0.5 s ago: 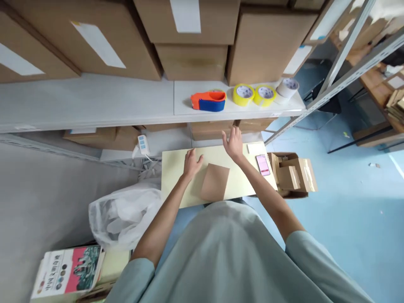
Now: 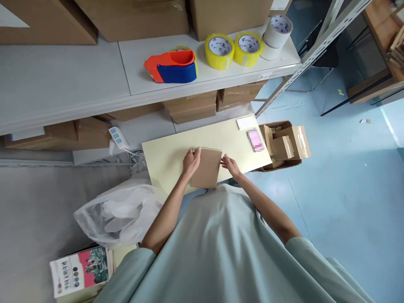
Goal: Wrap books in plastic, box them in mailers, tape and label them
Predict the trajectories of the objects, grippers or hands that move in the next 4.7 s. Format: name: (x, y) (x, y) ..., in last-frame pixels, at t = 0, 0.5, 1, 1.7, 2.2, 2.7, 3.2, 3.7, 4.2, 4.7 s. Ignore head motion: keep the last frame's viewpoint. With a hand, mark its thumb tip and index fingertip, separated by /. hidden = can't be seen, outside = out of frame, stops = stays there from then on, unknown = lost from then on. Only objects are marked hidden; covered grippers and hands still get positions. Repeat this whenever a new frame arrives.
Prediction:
small brown cardboard mailer box: (206, 167) (211, 156) (215, 158) (213, 161) (192, 171) (192, 174) (221, 155) (221, 143) (227, 140) (228, 139)
left hand: (199, 147)/(197, 151) (202, 154)/(200, 156) (207, 161)/(202, 163) (209, 163)/(201, 166) (178, 173)/(176, 171) unknown
right hand: (225, 152)/(218, 158) (230, 152)/(224, 157) (222, 152)/(227, 155) (217, 157)/(227, 155) (201, 165)/(204, 162) (201, 167)/(215, 171) (232, 150)/(240, 158) (239, 152)/(235, 143) (250, 130)/(249, 125) (250, 123)/(248, 123)

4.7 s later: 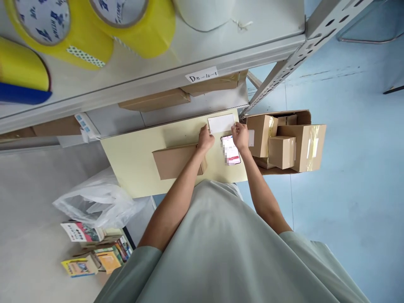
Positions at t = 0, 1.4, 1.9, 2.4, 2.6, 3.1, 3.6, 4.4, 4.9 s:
white shipping label: (222, 124) (218, 124) (198, 128) (199, 128) (199, 127) (198, 128) (177, 135) (175, 199) (72, 260)
right hand: (232, 125)/(233, 123) (215, 129)/(212, 131) (208, 117)/(210, 128) (210, 119)/(211, 129) (210, 118)/(210, 129) (209, 117)/(211, 127) (207, 117)/(211, 128) (189, 197)/(210, 194) (95, 252)/(112, 237)

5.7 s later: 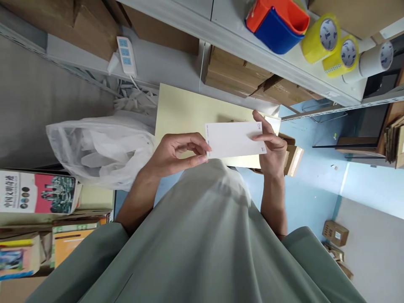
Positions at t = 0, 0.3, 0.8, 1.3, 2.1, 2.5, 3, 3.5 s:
white shipping label: (235, 140) (228, 137) (221, 138) (219, 139) (218, 147) (212, 149) (187, 146) (195, 156)
left hand: (211, 160)/(208, 155) (201, 157)/(201, 152) (193, 157)/(194, 155) (191, 162)/(190, 158) (191, 171)/(188, 167) (186, 173)/(184, 169) (192, 159)/(189, 128) (192, 160)/(194, 131)
right hand: (258, 143)/(250, 143) (249, 143)/(243, 139) (245, 144)/(241, 142) (243, 144)/(237, 141) (241, 150)/(235, 147) (236, 153)/(231, 149) (199, 159)/(198, 152) (199, 156)/(198, 155)

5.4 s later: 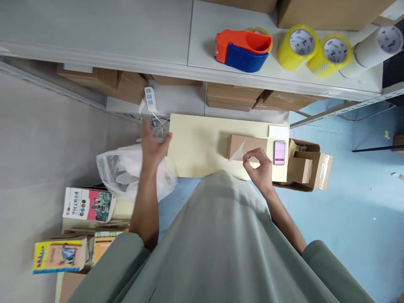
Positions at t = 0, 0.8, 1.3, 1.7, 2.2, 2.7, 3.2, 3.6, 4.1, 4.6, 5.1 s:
white shipping label: (238, 152) (263, 154) (256, 156) (255, 157) (249, 153) (245, 149) stops
left hand: (177, 134)/(155, 118) (263, 152)/(254, 150) (259, 153)/(250, 152) (254, 153)/(247, 155) (243, 148)/(238, 151) (237, 146)/(236, 147) stops
right hand: (247, 158)/(245, 161) (267, 165)/(267, 164) (273, 157)/(271, 161) (272, 158)/(271, 161) (266, 152)/(264, 157) (258, 149)/(258, 153) (258, 150)/(257, 153) (257, 157)/(258, 158) (256, 155)/(257, 156) (252, 144)/(253, 147) (247, 144)/(247, 147)

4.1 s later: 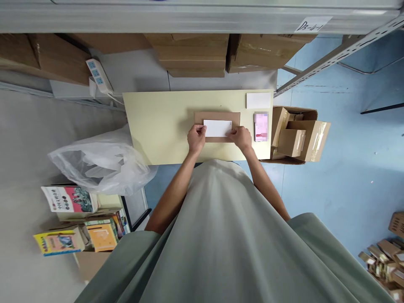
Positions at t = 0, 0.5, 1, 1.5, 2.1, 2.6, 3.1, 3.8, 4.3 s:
left hand: (205, 126)/(204, 128) (204, 126)/(204, 127) (205, 127)/(205, 128) (206, 130)/(205, 128) (203, 135)/(204, 129) (202, 138)/(198, 131) (202, 138)/(196, 132) (205, 133)/(191, 131) unknown
right hand: (228, 134)/(230, 136) (224, 122)/(225, 125) (216, 123)/(218, 126) (211, 132)/(215, 135) (209, 132)/(211, 133) (200, 127)/(210, 133) (203, 125)/(205, 130) (232, 121)/(236, 125) unknown

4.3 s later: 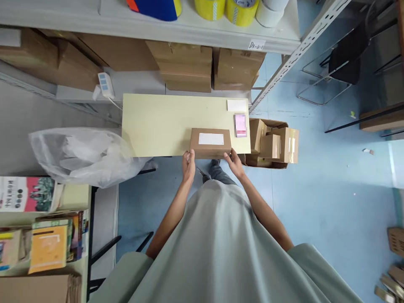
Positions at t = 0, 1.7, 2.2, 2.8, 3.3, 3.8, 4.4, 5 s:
small brown cardboard mailer box: hidden (299, 108) (281, 122) (278, 123) (278, 123) (278, 123) hidden hidden

